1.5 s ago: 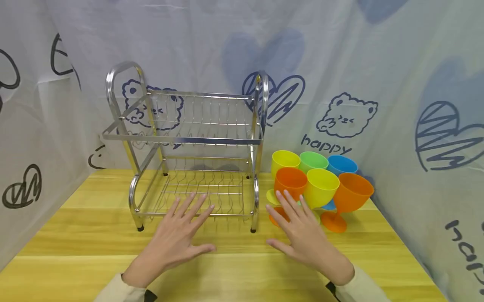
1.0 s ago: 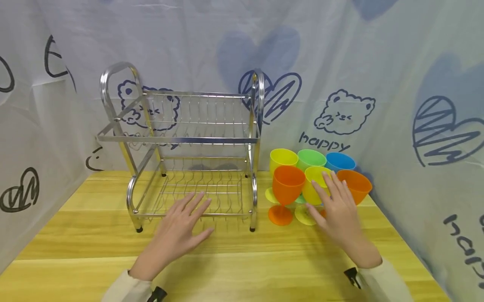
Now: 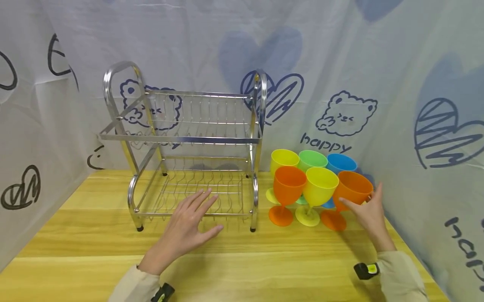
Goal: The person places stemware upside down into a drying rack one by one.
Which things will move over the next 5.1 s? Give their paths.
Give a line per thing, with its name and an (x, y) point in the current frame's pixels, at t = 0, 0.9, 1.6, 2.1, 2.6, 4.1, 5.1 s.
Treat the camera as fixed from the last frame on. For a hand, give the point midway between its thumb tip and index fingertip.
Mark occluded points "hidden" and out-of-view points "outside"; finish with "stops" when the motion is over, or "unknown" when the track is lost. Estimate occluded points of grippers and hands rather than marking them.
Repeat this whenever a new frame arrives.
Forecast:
orange plastic goblet: (349, 195) (356, 194) (324, 197) (294, 199) (276, 209) (266, 181) (272, 187)
left hand: (221, 207) (225, 196) (239, 194) (252, 194) (261, 200) (233, 179) (239, 184)
right hand: (354, 187) (351, 191) (317, 195) (287, 198) (268, 206) (285, 198) (271, 186)

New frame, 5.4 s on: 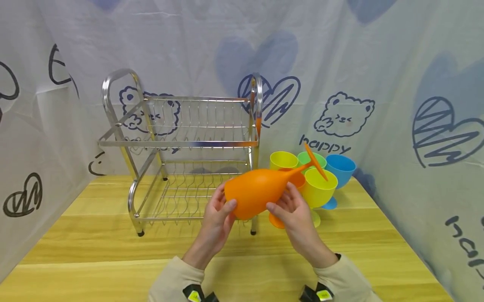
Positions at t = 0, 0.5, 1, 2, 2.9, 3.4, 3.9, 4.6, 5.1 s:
orange plastic goblet: (265, 190) (275, 184) (293, 180) (315, 152) (257, 97) (196, 82) (154, 86) (142, 108) (147, 113)
left hand: (237, 186) (229, 186) (153, 147) (120, 128) stops
right hand: (268, 188) (276, 185) (293, 180) (315, 151) (262, 101) (203, 85) (161, 90) (147, 112) (153, 122)

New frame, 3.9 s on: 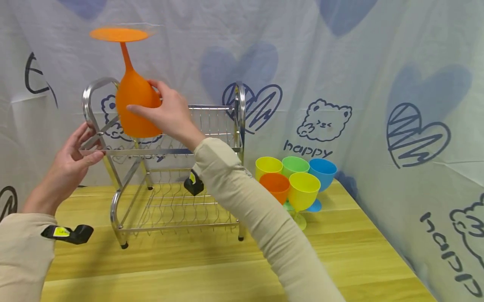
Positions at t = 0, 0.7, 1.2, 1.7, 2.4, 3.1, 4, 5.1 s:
orange plastic goblet: (136, 94) (124, 115) (130, 121) stops
left hand: (105, 138) (103, 139) (103, 139) (102, 140) (77, 147) (150, 188) (183, 202) (198, 203)
right hand: (143, 97) (130, 120) (136, 130) (135, 128) (129, 124) (233, 174) (305, 181) (303, 191)

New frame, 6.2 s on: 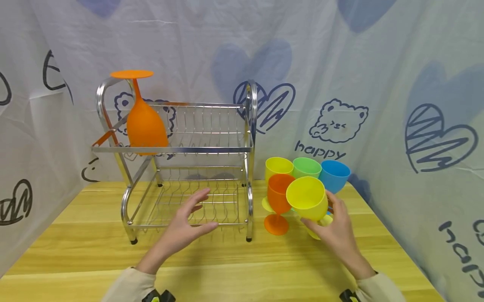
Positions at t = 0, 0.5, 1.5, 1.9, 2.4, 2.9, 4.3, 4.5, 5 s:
yellow plastic goblet: (309, 202) (290, 211) (256, 229) (255, 228) (258, 211) (257, 208) (281, 204) (286, 201) (294, 193)
left hand: (214, 202) (228, 206) (248, 220) (247, 219) (232, 206) (226, 201) (166, 175) (133, 156) (105, 134)
right hand: (308, 203) (289, 211) (254, 226) (254, 226) (268, 227) (267, 208) (278, 201) (284, 199) (293, 187)

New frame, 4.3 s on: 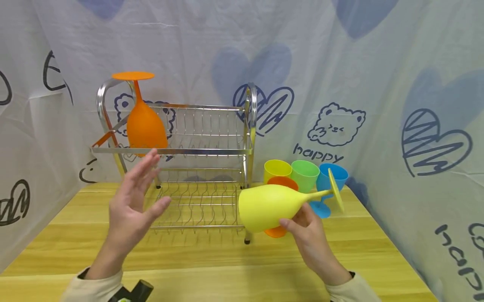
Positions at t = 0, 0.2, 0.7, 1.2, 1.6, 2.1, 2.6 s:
yellow plastic goblet: (280, 205) (285, 202) (293, 194) (297, 183) (293, 156) (262, 113) (230, 99)
left hand: (166, 176) (133, 156) (106, 134) (118, 134) stops
right hand: (277, 203) (282, 201) (292, 189) (294, 179) (290, 152) (261, 113) (228, 98)

